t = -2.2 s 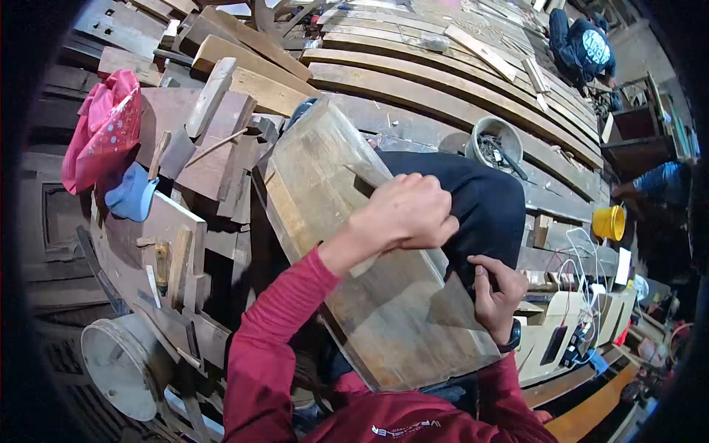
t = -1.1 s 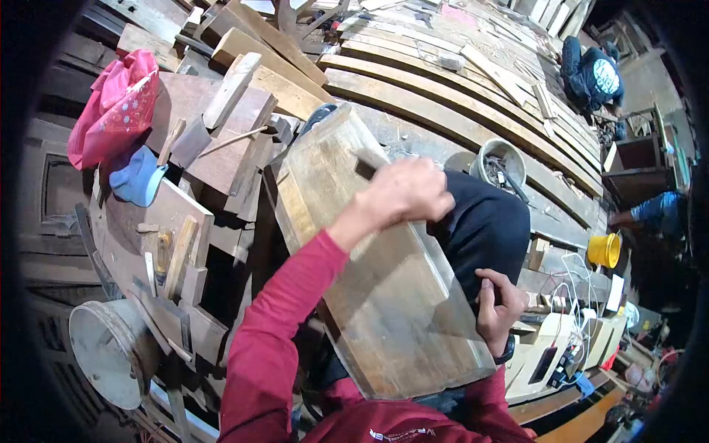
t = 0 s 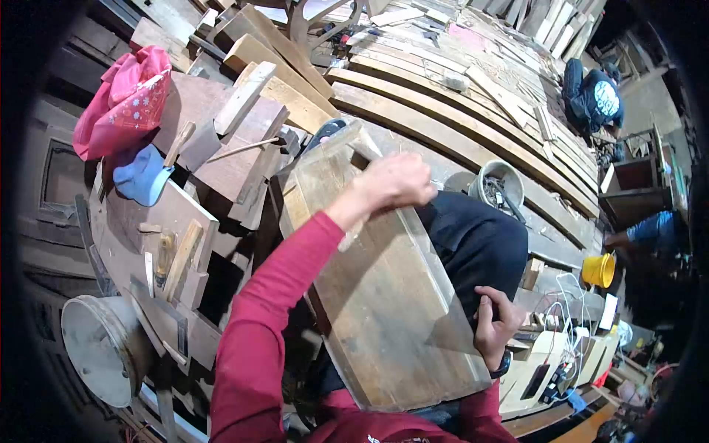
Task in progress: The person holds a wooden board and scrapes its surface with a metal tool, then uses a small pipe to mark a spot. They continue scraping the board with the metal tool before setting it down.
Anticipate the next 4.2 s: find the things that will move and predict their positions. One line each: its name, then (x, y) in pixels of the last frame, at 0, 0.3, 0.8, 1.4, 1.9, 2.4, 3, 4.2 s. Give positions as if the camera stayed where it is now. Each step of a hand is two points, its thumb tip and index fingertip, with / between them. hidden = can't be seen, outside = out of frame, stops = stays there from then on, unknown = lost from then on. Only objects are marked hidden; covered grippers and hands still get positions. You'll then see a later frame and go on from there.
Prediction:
metal socket chisel: (369, 155) (361, 144) (368, 165) (394, 245) (392, 221) (399, 215) (399, 220) (400, 232)
left hand: (428, 188)/(408, 189) (421, 177)/(405, 172) (423, 195)/(410, 195) (429, 294)/(422, 288) (440, 282)/(430, 276) (447, 275)/(435, 269) (443, 281)/(432, 276) (448, 287)/(451, 282)

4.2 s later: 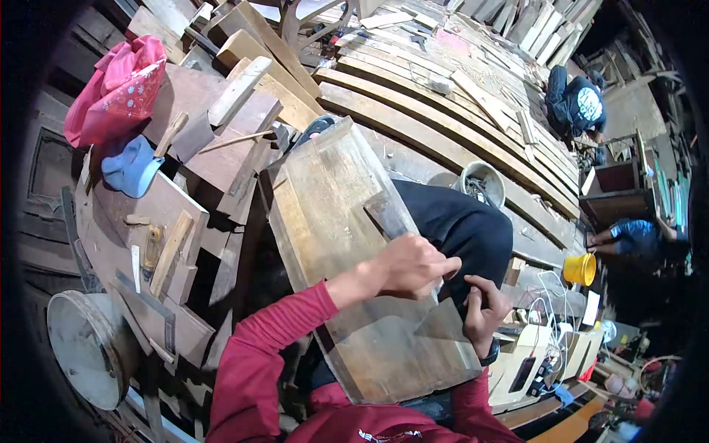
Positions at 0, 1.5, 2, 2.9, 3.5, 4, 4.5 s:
metal socket chisel: (392, 221) (379, 197) (388, 210) (386, 211) (385, 208) (369, 192) (359, 264)
left hand: (439, 275)/(442, 269) (429, 250)/(412, 251) (437, 270)/(419, 270) (437, 271)/(417, 268) (444, 265)/(424, 266) (426, 239)/(408, 238) (317, 239)/(404, 232)

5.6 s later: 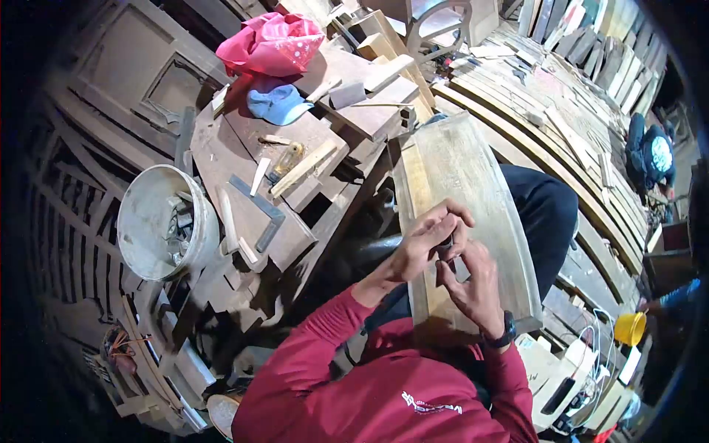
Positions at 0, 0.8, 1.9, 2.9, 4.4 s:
wooden board: (465, 205) (465, 205) (465, 205) (483, 236) (464, 233)
metal socket chisel: (445, 244) (476, 257) (459, 265) (495, 274) hidden
small pale wooden wedge: (260, 175) (279, 165) (452, 273) (490, 316) hidden
left hand: (450, 214)/(469, 224) (286, 150)/(281, 142) (470, 276)/(462, 261) (504, 362)/(491, 355) (406, 253)/(402, 251)
right hand: (443, 265)/(450, 252) (471, 277)/(475, 265) (471, 279)/(468, 258) (537, 307)/(543, 290) (530, 283)/(533, 273)

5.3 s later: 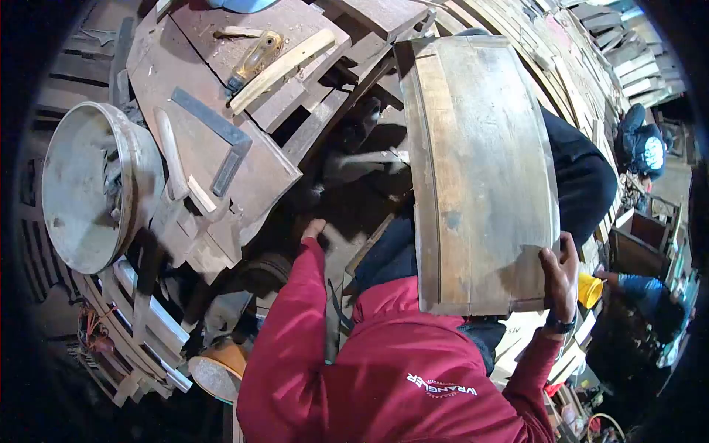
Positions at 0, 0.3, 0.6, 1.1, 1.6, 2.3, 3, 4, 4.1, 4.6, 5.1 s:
wooden board: (483, 172) (494, 168) (508, 156) (481, 116) (476, 88) (493, 81) (519, 154) (515, 200) (513, 198) (511, 193) (504, 183)
metal socket chisel: hidden hidden hidden hidden hidden hidden (378, 161) (383, 185) (386, 185) (395, 195) (439, 201)
left hand: (323, 222)/(324, 221) (329, 186)/(332, 186) (330, 159)/(332, 160) (337, 154)/(333, 156) (331, 163)/(324, 164) (334, 165)/(325, 161) (373, 155)/(366, 154) (389, 180)/(381, 172) (392, 179)/(384, 174) (388, 177)/(377, 176) (441, 200)/(430, 189)
right hand: (547, 248)/(547, 238) (562, 253)/(566, 244) (576, 223)/(573, 226) (565, 167)/(559, 181) (553, 129)/(546, 145) (538, 132)/(538, 132) (554, 207)/(550, 197) (565, 248)/(559, 234) (564, 244)/(560, 231) (555, 248)/(552, 235) (555, 238)/(554, 224)

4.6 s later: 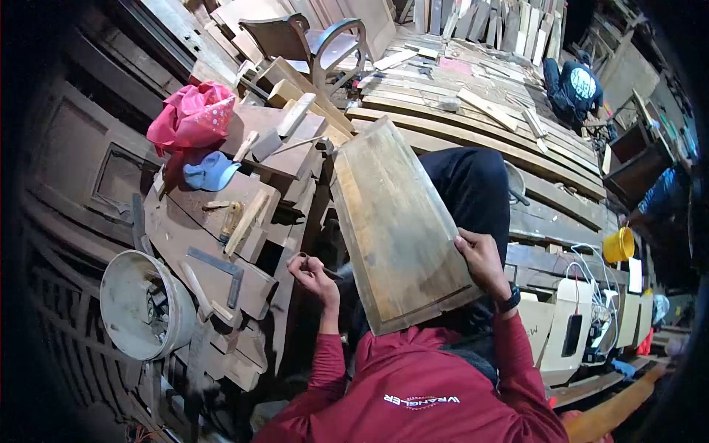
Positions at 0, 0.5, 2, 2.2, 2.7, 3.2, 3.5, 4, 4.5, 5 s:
wooden board: (399, 227) (399, 224) (401, 236) (402, 237) (407, 235) (412, 240) (428, 240) (434, 236) (430, 235) (422, 236)
metal socket chisel: (321, 267) (342, 257) (341, 246) (337, 247) (347, 255) (344, 250) (371, 254) (436, 262) (446, 273) (434, 253)
left hand: (310, 258)/(306, 260) (340, 255)/(335, 253) (354, 237)/(361, 242) (349, 238)/(356, 243) (359, 247)/(364, 254) (355, 242)/(352, 241) (378, 248)/(377, 267) (465, 297)/(450, 299) (465, 316)/(449, 313) (463, 289)/(451, 290)
right hand: (458, 238)/(455, 232) (462, 232)/(461, 224) (476, 234)/(471, 219) (472, 236)/(467, 220) (472, 250)/(468, 228) (477, 255)/(474, 235) (475, 253)/(471, 235) (476, 251)/(475, 230) (477, 254)/(473, 233) (477, 255)/(473, 238)

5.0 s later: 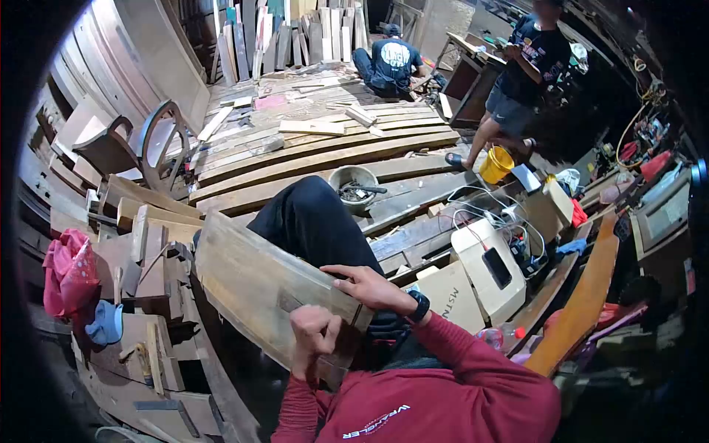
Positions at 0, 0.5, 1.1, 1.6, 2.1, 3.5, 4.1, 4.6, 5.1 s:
wooden board: (277, 297) (271, 292) (269, 297) (263, 295) (263, 297) (259, 293) stops
metal socket chisel: (295, 307) (317, 310) (309, 315) (295, 308) (312, 316) (290, 305) (296, 311) (292, 308) (308, 317)
left hand: (341, 320)/(332, 327) (359, 335)/(346, 341) (360, 336)/(351, 342) (355, 324)/(348, 328) (365, 329)/(357, 333) (357, 316)/(349, 320) (360, 323)/(354, 327) (352, 316)/(346, 321) (369, 332)/(359, 338)

